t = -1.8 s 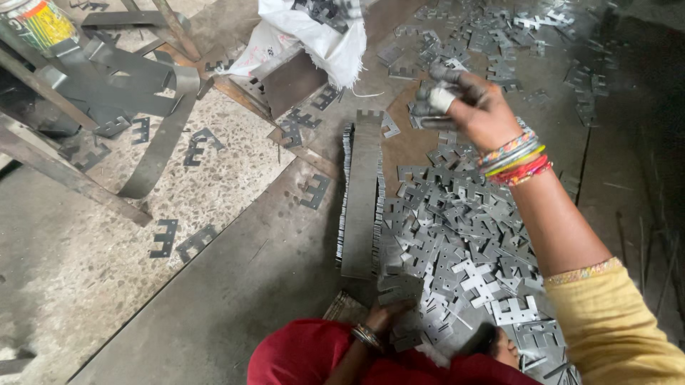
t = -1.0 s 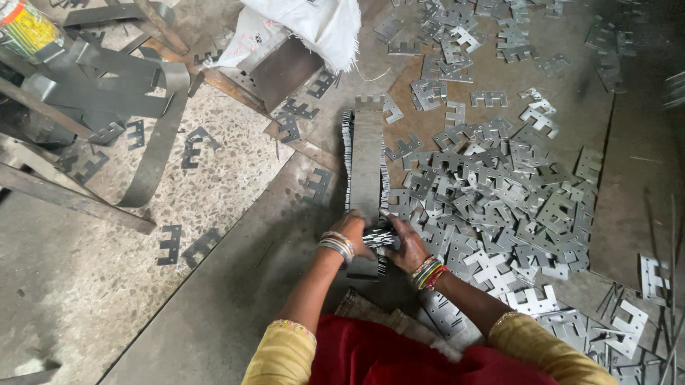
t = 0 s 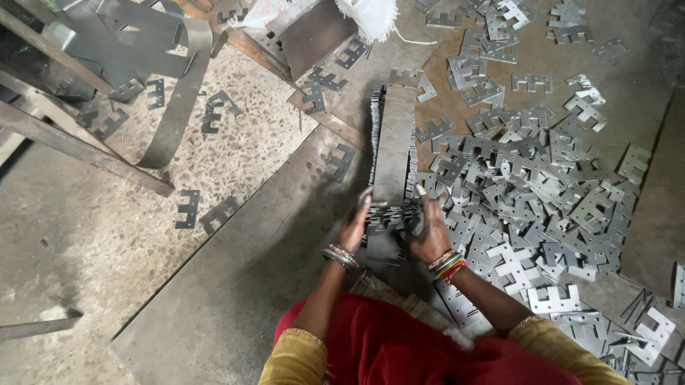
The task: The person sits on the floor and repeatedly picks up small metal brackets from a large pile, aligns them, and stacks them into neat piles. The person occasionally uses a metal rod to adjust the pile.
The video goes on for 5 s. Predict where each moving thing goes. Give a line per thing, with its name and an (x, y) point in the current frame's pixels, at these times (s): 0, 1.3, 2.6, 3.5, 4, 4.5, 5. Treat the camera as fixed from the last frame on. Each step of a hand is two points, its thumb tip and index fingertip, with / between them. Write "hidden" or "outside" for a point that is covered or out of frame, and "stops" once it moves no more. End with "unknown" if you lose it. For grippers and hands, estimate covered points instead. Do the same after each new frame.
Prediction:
thick stack of E-shaped metal plates: (391, 217) (392, 218) (393, 232) (388, 130) (391, 85) stops
left hand: (365, 198)/(371, 189) (350, 188)/(370, 183) (369, 199)/(377, 193) (399, 264)/(391, 259) (397, 261)/(389, 254) (395, 261)/(389, 256) (400, 264)/(392, 262)
right hand: (401, 235)/(421, 190) (401, 239)/(419, 197) (403, 248)/(411, 210) (394, 143)/(391, 120) (409, 112)/(422, 74) (466, 256)/(469, 237) (447, 318)/(462, 281)

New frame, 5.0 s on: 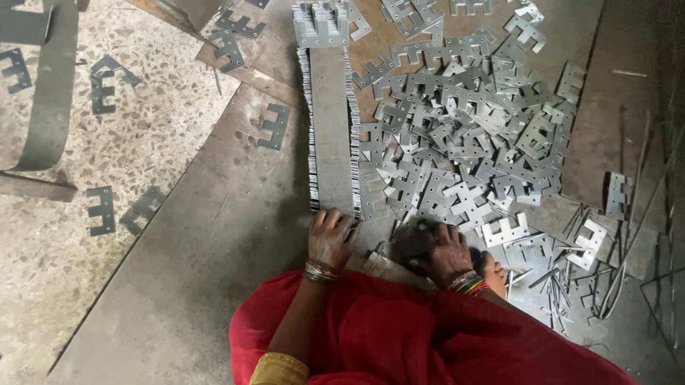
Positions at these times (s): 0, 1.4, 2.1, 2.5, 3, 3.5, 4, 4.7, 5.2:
thick stack of E-shaped metal plates: (321, 25) (317, 18) (324, 27) (323, 28) (323, 30) (325, 41) stops
left hand: (361, 225)/(353, 224) (325, 106)/(295, 80) (327, 65)/(285, 10) (327, 67)/(280, 11) (327, 56)/(287, 13) (332, 75)/(295, 40) (428, 254)/(427, 244) (399, 243)/(397, 238) (401, 241)/(395, 237)
right hand: (413, 264)/(423, 226) (336, 43)/outside (336, 57)/(364, 20) (338, 59)/(353, 19) (339, 62)/(357, 24) (435, 90)/(429, 63) (395, 178)/(393, 147) (394, 168)/(370, 143) (417, 196)/(421, 187)

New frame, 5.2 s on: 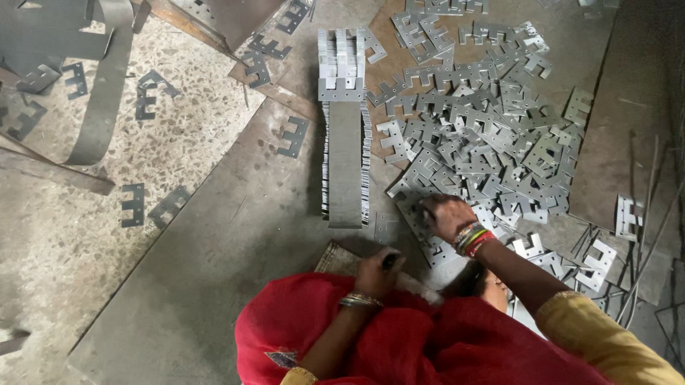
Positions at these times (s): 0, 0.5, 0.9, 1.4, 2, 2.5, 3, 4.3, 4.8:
left hand: (403, 259)/(398, 255) (393, 239)/(400, 241) (384, 217)/(406, 221) (385, 227)/(389, 222) (384, 221)/(399, 218) (398, 236)/(396, 220) (391, 228)/(390, 218) (413, 242)/(402, 220) (415, 243)/(405, 219)
right hand: (422, 217)/(427, 208) (435, 205)/(435, 187) (455, 237)/(426, 218) (447, 235)/(440, 210) (438, 232)/(437, 217) (443, 225)/(446, 216) (434, 237)/(432, 229) (433, 251)/(431, 241) (429, 253)/(434, 244)

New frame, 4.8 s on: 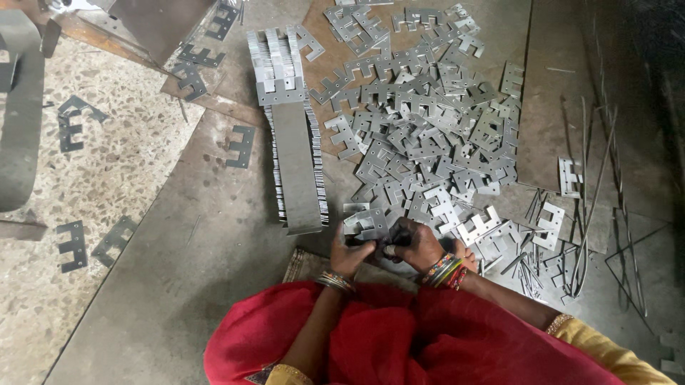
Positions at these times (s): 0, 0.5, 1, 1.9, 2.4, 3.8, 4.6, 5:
small bunch of E-shaped metal plates: (364, 225) (369, 227) (371, 232) (370, 237) (371, 239) (357, 233) stops
loose E-shaped metal plate: hidden (508, 205) (549, 219) hidden hidden hidden hidden hidden
left hand: (374, 241)/(361, 219) (360, 226)/(360, 218) (373, 226)/(358, 221) (376, 228)/(372, 221) (366, 222)/(371, 218) (321, 216)/(353, 202) (325, 214)/(352, 206) (331, 213)/(351, 209)
right hand: (388, 250)/(392, 240) (518, 230)/(522, 222) (559, 233)/(562, 220) (438, 218)/(447, 204) (422, 223)/(412, 200) (404, 218)/(410, 195) (394, 220)/(412, 187) (400, 215)/(400, 199)

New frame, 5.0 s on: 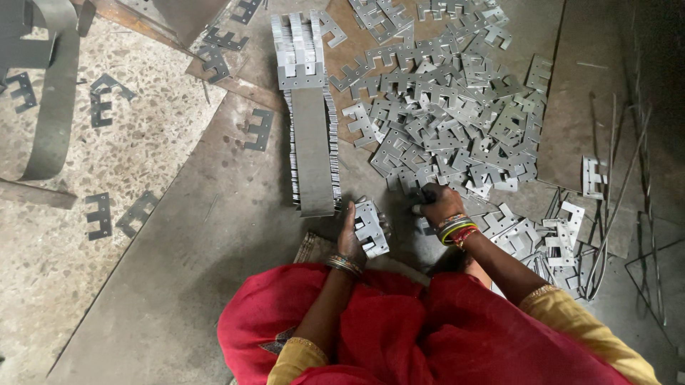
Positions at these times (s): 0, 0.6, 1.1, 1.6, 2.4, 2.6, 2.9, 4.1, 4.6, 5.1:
loose E-shaped metal plate: hidden hidden hidden hidden hidden hidden hidden hidden (419, 191) (400, 204)
left hand: (347, 203)/(367, 201) (349, 204)/(372, 201) (352, 206)/(371, 201) (350, 204)/(376, 204) (351, 204)/(373, 197) (346, 203)/(370, 197) (354, 202)/(379, 205) (374, 225)/(383, 224) (379, 227)/(377, 216) (355, 214)/(373, 215)
right hand: (417, 210)/(418, 193) (440, 215)/(447, 204) (437, 218)/(443, 205) (416, 222)/(406, 205) (439, 221)/(455, 211) (435, 225)/(446, 211) (429, 222)/(426, 204) (417, 178)/(415, 169) (420, 211)/(428, 202) (418, 211)/(404, 197)

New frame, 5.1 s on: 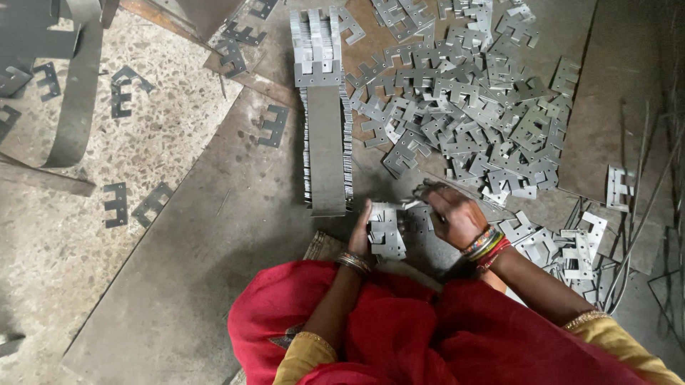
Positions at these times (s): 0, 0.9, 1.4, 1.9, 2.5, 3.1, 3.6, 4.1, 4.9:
small bunch of E-shaped metal plates: (386, 232) (379, 227) (383, 227) (393, 223) (395, 223) (387, 223) (400, 219) (388, 222) (389, 222)
loose E-shaped metal plate: (417, 199) (413, 218) hidden hidden hidden hidden hidden hidden hidden
left hand: (370, 208)/(388, 209) (370, 207)/(386, 210) (362, 201)/(386, 197) (370, 195)/(398, 200) (378, 198)/(404, 207) (379, 202)/(394, 204) stops
right hand: (436, 207)/(422, 192) (432, 218)/(428, 198) (440, 228)/(442, 199) (456, 201)/(457, 182) (478, 185)/(482, 177) (461, 182)/(446, 174) (442, 203)/(439, 186) (433, 207)/(438, 197) (443, 216)/(426, 193)

